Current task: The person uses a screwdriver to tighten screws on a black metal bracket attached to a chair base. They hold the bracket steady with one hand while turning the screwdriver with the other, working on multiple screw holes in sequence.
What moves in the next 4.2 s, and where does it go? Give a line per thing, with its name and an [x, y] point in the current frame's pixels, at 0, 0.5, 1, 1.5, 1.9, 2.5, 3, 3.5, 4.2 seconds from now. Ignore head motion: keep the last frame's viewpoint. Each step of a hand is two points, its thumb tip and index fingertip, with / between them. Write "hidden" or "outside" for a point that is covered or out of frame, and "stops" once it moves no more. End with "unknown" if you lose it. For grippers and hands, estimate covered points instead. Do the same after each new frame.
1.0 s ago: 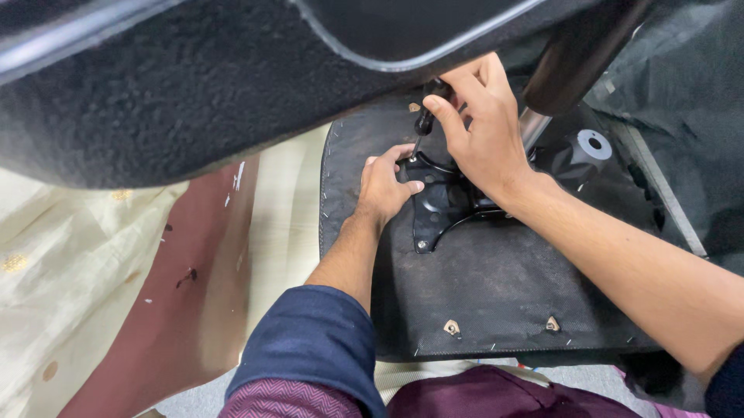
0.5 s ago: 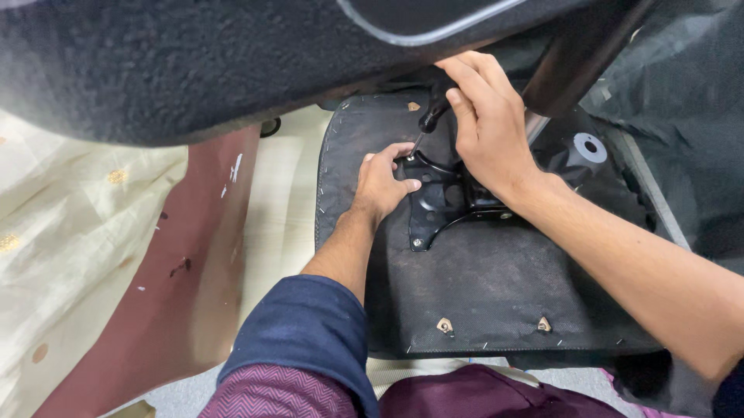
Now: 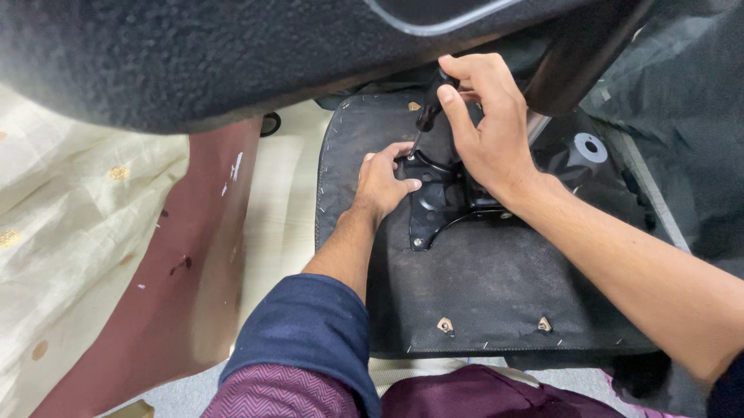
right hand: [445, 92]/[446, 64] [445, 92]/[446, 62] [452, 87]/[459, 71] [449, 90]/[455, 77] [451, 85]/[448, 55] [443, 90]/[456, 69] [438, 88]/[447, 61] [448, 84]/[448, 58] [433, 80]/[447, 65]

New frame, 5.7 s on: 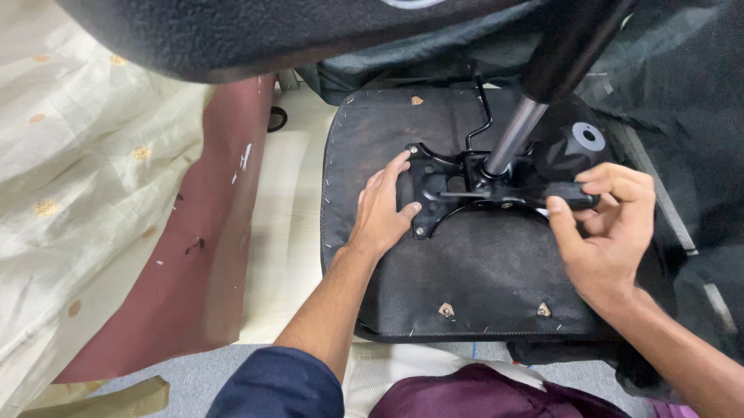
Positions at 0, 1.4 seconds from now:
black-handled screwdriver: [529, 194] [603, 217]
left hand: [419, 209]/[406, 152] [419, 241]/[415, 219]
right hand: [556, 203]/[598, 184] [602, 233]/[620, 216]

